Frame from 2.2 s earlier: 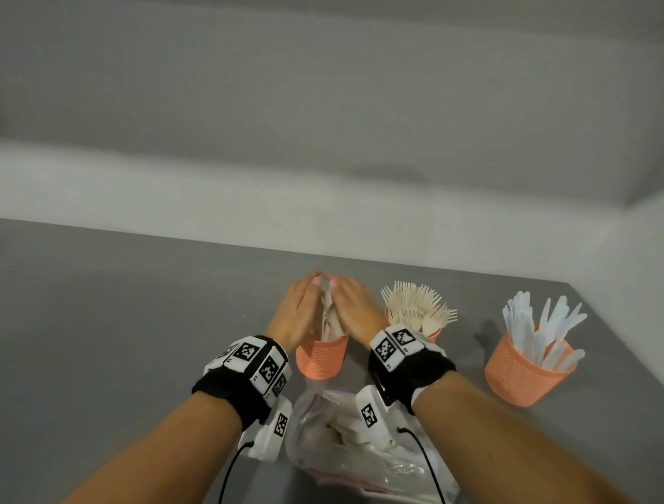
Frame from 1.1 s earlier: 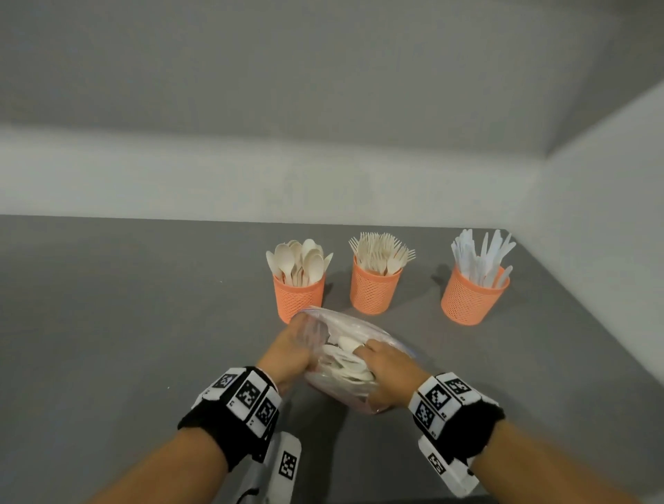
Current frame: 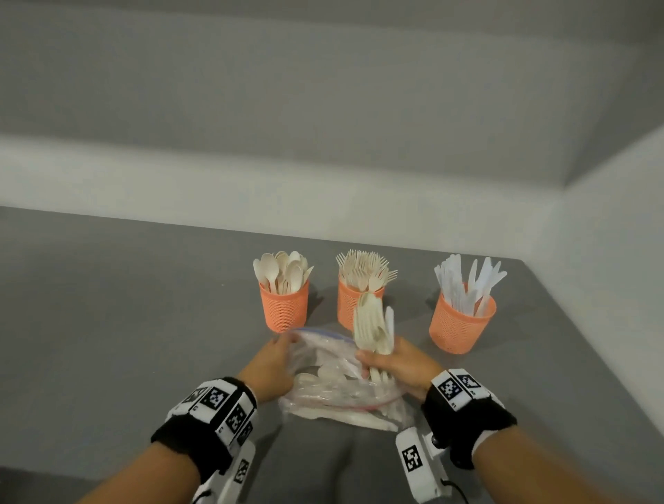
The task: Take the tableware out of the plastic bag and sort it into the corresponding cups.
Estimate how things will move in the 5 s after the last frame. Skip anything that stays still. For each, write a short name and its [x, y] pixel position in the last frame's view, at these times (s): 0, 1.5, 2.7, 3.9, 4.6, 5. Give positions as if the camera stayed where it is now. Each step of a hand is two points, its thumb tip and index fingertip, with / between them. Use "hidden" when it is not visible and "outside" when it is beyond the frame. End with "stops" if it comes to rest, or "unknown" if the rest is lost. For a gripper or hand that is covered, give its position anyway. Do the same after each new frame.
large bunch of cream cutlery: [373, 335] [398, 306] [395, 283] [363, 284] [320, 272] [314, 276]
white plastic knives: [389, 327] [419, 323] [473, 278] hidden hidden hidden
left hand: [298, 366]/[305, 334] [414, 321]/[421, 324] [411, 296]/[415, 285] [386, 301]/[392, 285] [344, 283]/[352, 285] [343, 312]/[340, 276]
right hand: [352, 357]/[355, 360] [413, 303]/[400, 300] [472, 270]/[468, 263] [369, 264]/[381, 252] [327, 245]/[334, 241] [309, 255]/[314, 243]

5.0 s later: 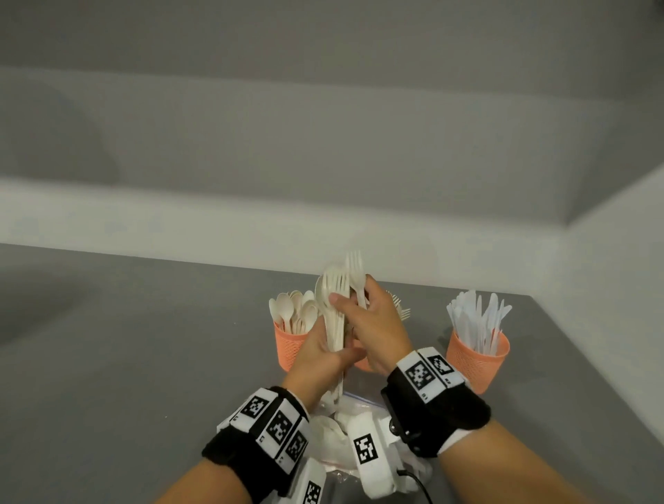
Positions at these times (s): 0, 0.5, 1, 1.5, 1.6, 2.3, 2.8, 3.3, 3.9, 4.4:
large bunch of cream cutlery: [334, 317] [337, 308] [341, 312] [326, 308] [321, 304] [303, 295] [301, 292] [306, 290] [338, 278] [337, 288]
bunch of cream forks: [357, 286] [364, 298] [362, 312] [403, 296] [417, 287] [393, 286] [388, 298] hidden hidden hidden
left hand: [362, 352]/[358, 316] [346, 302]/[357, 289] [354, 311]/[360, 301] [340, 304]/[343, 315] [334, 300]/[337, 309] [316, 298]/[325, 301] [314, 298]/[314, 308] [306, 303]/[305, 268] [339, 307]/[341, 274] [297, 303]/[301, 292]
right hand: [329, 296]/[333, 284] [337, 289]/[333, 280] [344, 291]/[340, 283] [400, 268]/[399, 265] [415, 264]/[415, 259] [381, 277]/[384, 267] [383, 290]/[385, 286] [374, 288]/[375, 280] [330, 271]/[320, 276] [334, 273]/[330, 277]

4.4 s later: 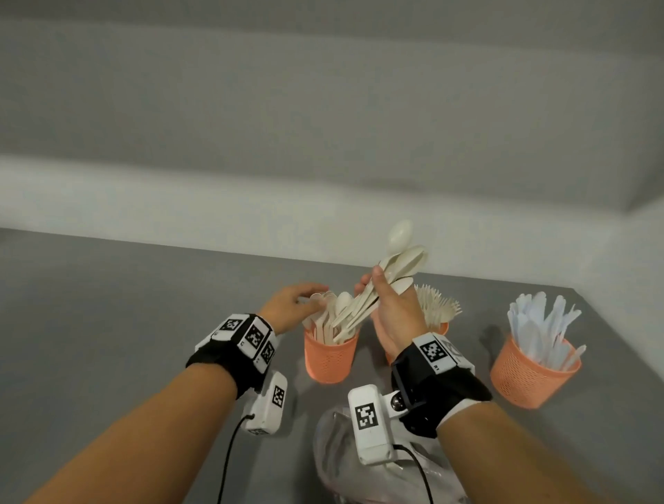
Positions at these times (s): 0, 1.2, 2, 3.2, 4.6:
clear plastic zip bag: [379, 468] [379, 468] [410, 433] [408, 427] [397, 424]
large bunch of cream cutlery: [382, 286] [358, 330] hidden hidden hidden
small bunch of cream cutlery: hidden hidden hidden [461, 413] [496, 392]
white plastic knife: hidden hidden hidden [471, 398] [518, 359]
left hand: [327, 300]/[330, 286] [362, 303]/[363, 273] [380, 436]/[389, 383] [371, 439]/[393, 409] [519, 429]/[518, 392]
right hand: [375, 267]/[372, 271] [367, 321]/[374, 296] [419, 481]/[413, 431] [442, 439]/[435, 427] [466, 380]/[442, 377]

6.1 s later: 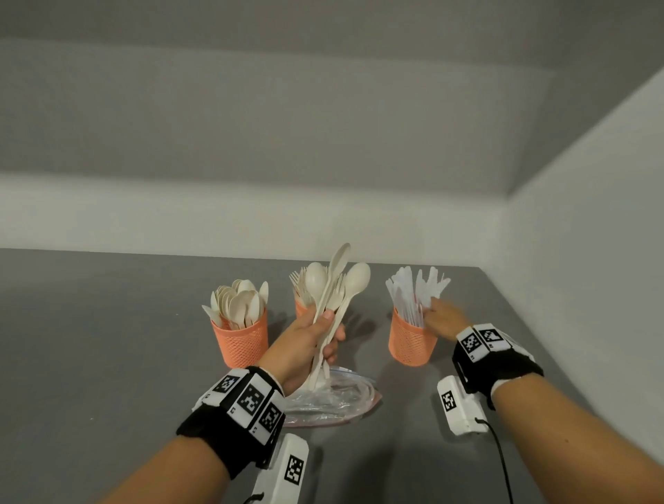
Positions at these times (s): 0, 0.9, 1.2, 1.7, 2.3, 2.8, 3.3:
small bunch of cream cutlery: [332, 307] [297, 300] [261, 291] [243, 289] [281, 273] [261, 276] [265, 265]
cream plastic fork: [337, 299] [310, 299] [308, 283] [326, 286] hidden hidden hidden
left hand: [333, 309]/[347, 305] [309, 314]/[307, 322] [273, 299]/[281, 315] [256, 295]/[254, 319] [267, 306]/[264, 287] [231, 282]/[240, 282] [226, 275]/[239, 273]
right hand: [421, 310]/[419, 310] [310, 290]/[310, 307] [334, 253]/[325, 260] [329, 283]/[330, 286] [265, 251]/[271, 250] [254, 252]/[265, 247] [250, 246]/[251, 247]

